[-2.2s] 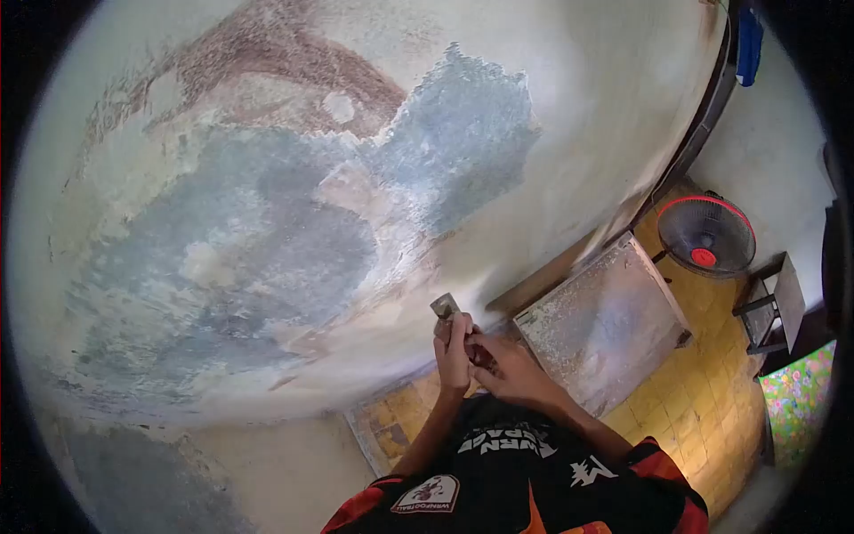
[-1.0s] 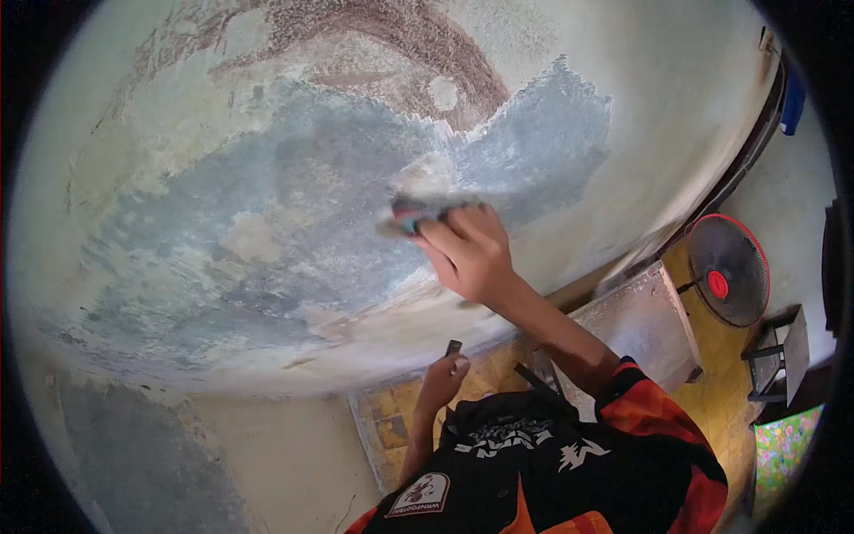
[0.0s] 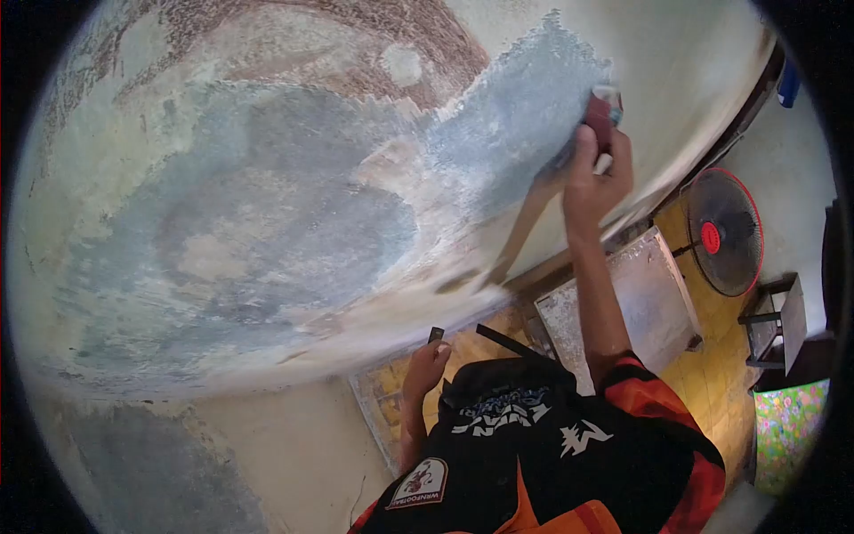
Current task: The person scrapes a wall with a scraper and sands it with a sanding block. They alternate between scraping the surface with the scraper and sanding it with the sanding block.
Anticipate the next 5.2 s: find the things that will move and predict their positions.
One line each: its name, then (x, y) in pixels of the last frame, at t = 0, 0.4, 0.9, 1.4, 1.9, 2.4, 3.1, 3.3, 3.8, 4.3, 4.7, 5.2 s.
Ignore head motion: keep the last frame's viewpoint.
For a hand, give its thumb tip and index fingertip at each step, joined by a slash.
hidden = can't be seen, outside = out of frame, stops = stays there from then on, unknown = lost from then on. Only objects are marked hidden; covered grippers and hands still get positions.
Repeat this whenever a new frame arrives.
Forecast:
metal scraper with black and yellow handle: (435, 338) (446, 322) (453, 313) (486, 353) (478, 341) (592, 338) (607, 168) (613, 152) (621, 143) (610, 148) (613, 157) (605, 163)
reddish-brown sanding block: (600, 124) (570, 65) (423, 210) (484, 304) (463, 307) (433, 342) (573, 174) (576, 151) (584, 134) (574, 138) (578, 150) (574, 156)
left hand: (449, 348)/(445, 347) (460, 333)/(456, 330) (466, 326)/(464, 324) (480, 299)/(494, 286) (460, 296)/(457, 279) (443, 332)/(439, 312) (599, 135)/(594, 111) (612, 111)/(612, 112) (614, 94)/(624, 104) (604, 100)/(614, 112) (607, 117)/(616, 129) (600, 111)/(612, 125)
right hand: (571, 137)/(574, 141) (532, 107)/(534, 109) (434, 234)/(438, 231) (497, 305)/(488, 292) (471, 355)/(484, 298) (593, 361)/(595, 330) (632, 210)/(611, 152) (641, 194)/(618, 138) (641, 194)/(626, 132) (626, 193)/(615, 132) (628, 201)/(616, 142) (617, 205)/(613, 145)

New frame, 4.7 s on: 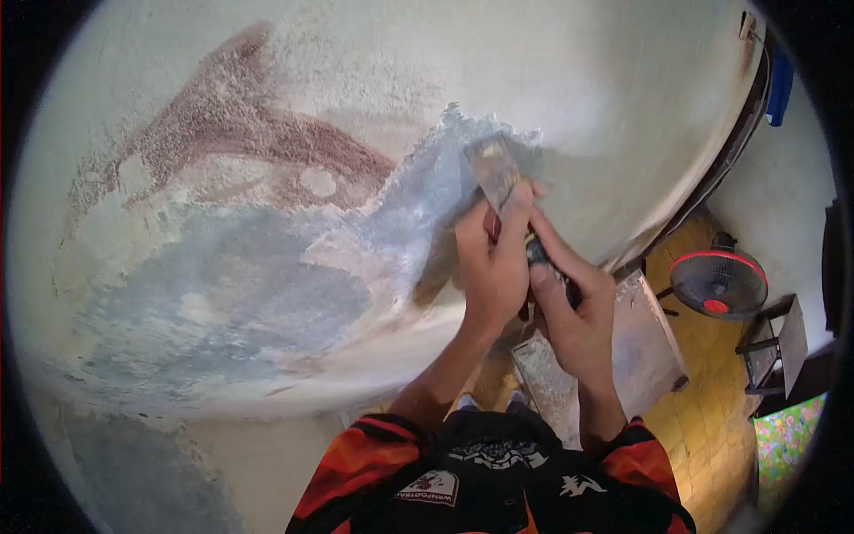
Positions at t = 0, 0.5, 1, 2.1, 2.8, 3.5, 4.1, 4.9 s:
metal scraper with black and yellow handle: (527, 234) (517, 240) (507, 241) (504, 237) (504, 229) (521, 210) (530, 219) (541, 225)
reddish-brown sanding block: (492, 230) (487, 236) (470, 233) (469, 229) (475, 222) (486, 200) (495, 210) (510, 216)
left hand: (520, 195)/(536, 203) (511, 192)/(531, 200) (497, 190)/(516, 200) (498, 165)/(513, 175) (505, 171)/(522, 181) (518, 164)/(536, 179) (527, 172)/(539, 183) (540, 178)/(550, 188)
right hand: (539, 276)/(533, 218) (529, 280)/(526, 222) (518, 280)/(513, 223) (520, 255)/(518, 192) (522, 269)/(519, 211) (530, 258)/(525, 205) (533, 275)/(532, 224) (543, 280)/(540, 227)

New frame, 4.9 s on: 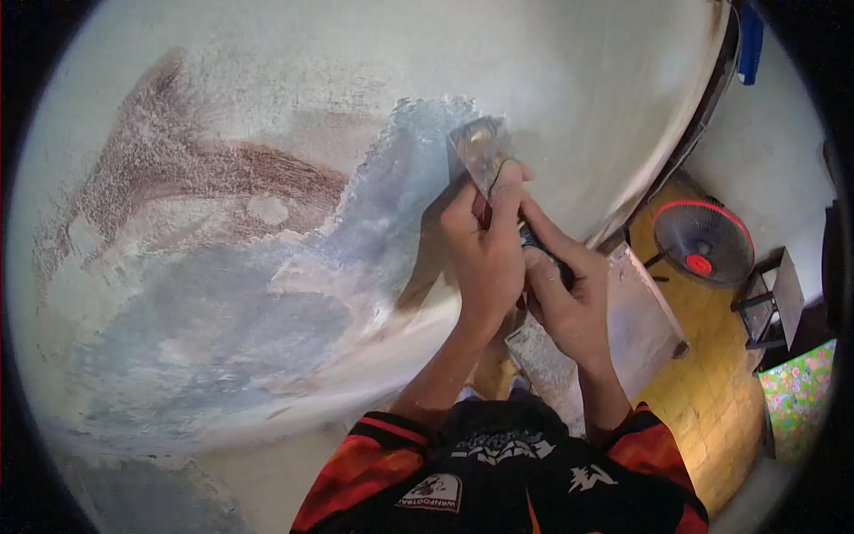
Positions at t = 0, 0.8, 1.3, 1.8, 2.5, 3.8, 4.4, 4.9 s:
metal scraper with black and yellow handle: (518, 220) (521, 216) (529, 205) (538, 201) (531, 214) (522, 216) (523, 205) (528, 192)
reddish-brown sanding block: (483, 215) (486, 207) (500, 198) (507, 194) (499, 208) (486, 208) (488, 198) (492, 183)
left hand: (511, 170)/(523, 179) (513, 167)/(524, 176) (530, 162)/(533, 169) (536, 160)/(543, 168) (524, 170)/(532, 177) (515, 168)/(523, 176) (514, 170)/(525, 178) (521, 153)/(530, 168)
right hand: (527, 278)/(518, 221) (530, 253)/(524, 196) (541, 253)/(531, 201) (547, 248)/(539, 199) (547, 251)/(535, 199) (538, 251)/(530, 193) (533, 271)/(524, 213) (541, 246)/(531, 187)

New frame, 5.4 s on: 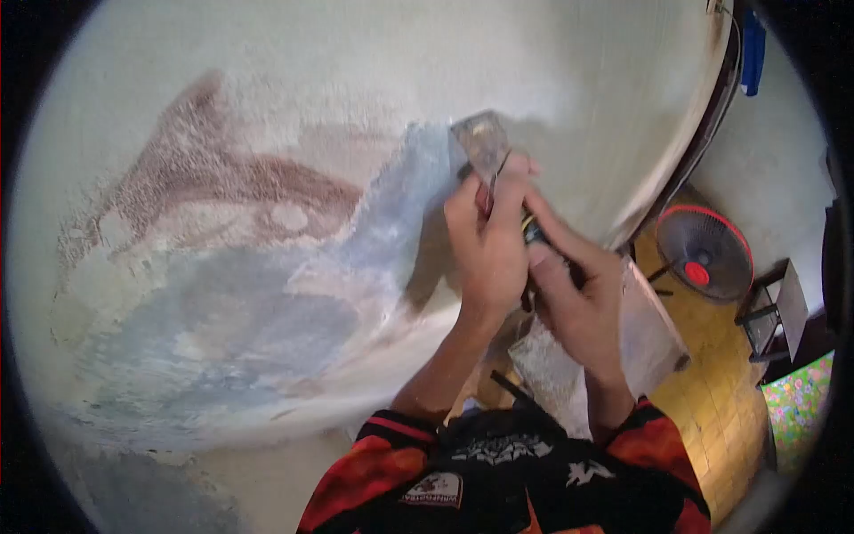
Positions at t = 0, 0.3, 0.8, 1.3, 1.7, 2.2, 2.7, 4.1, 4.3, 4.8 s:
metal scraper with black and yellow handle: (522, 218) (507, 204) (489, 210) (475, 220) (463, 219) (474, 232) (544, 383) (550, 284) (531, 239) (516, 223)
reddish-brown sanding block: (483, 202) (468, 193) (449, 202) (430, 209) (418, 209) (433, 215) (449, 387) (463, 328) (475, 255) (468, 201)
left hand: (515, 163)/(530, 172) (500, 153)/(512, 163) (479, 164)/(495, 174) (455, 165)/(481, 182) (448, 162)/(476, 175) (461, 159)/(484, 174) (469, 391)/(463, 385) (481, 308)/(479, 301) (492, 223)/(501, 197) (503, 180)/(510, 175)
right hand: (526, 272)/(519, 221) (521, 255)/(513, 198) (505, 254)/(497, 191) (495, 265)/(479, 202) (486, 257)/(471, 194) (491, 256)/(483, 194) (544, 394)/(544, 359) (556, 327)/(558, 268) (542, 300)/(545, 231) (532, 257)/(527, 196)

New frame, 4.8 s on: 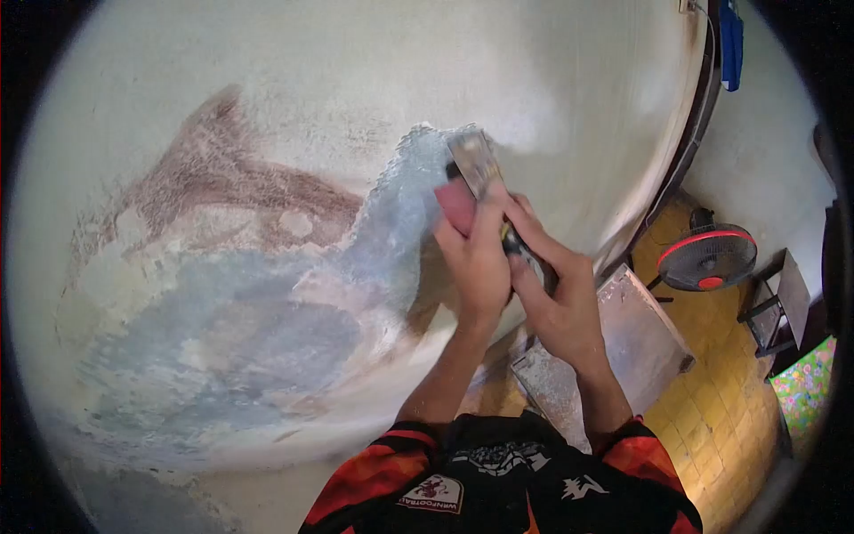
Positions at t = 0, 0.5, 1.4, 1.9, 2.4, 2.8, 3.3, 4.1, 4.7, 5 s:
metal scraper with black and yellow handle: (504, 226) (512, 236) (515, 233) (520, 236) (508, 223) (510, 230) (497, 227) (490, 248) (488, 230) (476, 209)
reddish-brown sanding block: (459, 208) (461, 208) (463, 201) (465, 201) (453, 188) (454, 189) (442, 189) (441, 210) (435, 187) (422, 164)
left hand: (490, 187)/(497, 182) (502, 188)/(504, 178) (502, 168)/(511, 187) (505, 169)/(514, 177) (491, 140)/(508, 152) (487, 156)/(511, 173) (469, 150)/(496, 170) (475, 177)/(497, 199) (465, 163)/(496, 194) (459, 146)/(486, 182)
right hand: (521, 256)/(513, 200) (527, 275)/(523, 209) (531, 264)/(534, 211) (533, 267)/(536, 214) (522, 253)/(521, 196) (525, 271)/(525, 215) (506, 263)/(507, 206) (506, 278)/(500, 225) (503, 284)/(497, 228) (492, 259)/(486, 200)

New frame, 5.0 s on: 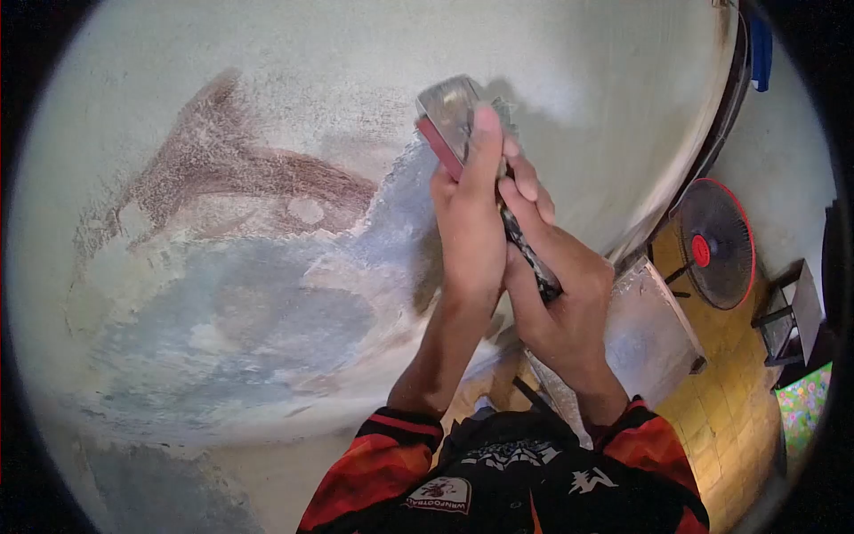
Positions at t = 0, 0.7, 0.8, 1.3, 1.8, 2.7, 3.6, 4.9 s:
metal scraper with black and yellow handle: (499, 200) (511, 219) (511, 238) (519, 238) (530, 237) (533, 346) (532, 293) (536, 192)
reddish-brown sanding block: (442, 150) (452, 165) (461, 184) (471, 185) (479, 184) (474, 389) (485, 337) (499, 178)
left hand: (483, 131)/(511, 172) (492, 144)/(514, 180) (504, 152)/(519, 190) (517, 163)/(525, 199) (523, 161)/(532, 192) (477, 382)/(484, 381) (504, 331)/(508, 307) (527, 147)/(542, 173)
right hand: (514, 254)/(510, 192) (521, 275)/(515, 215) (521, 285)/(519, 228) (528, 265)/(528, 211) (541, 262)/(537, 207) (541, 367)/(543, 338) (539, 341)/(545, 283) (550, 245)/(542, 195)

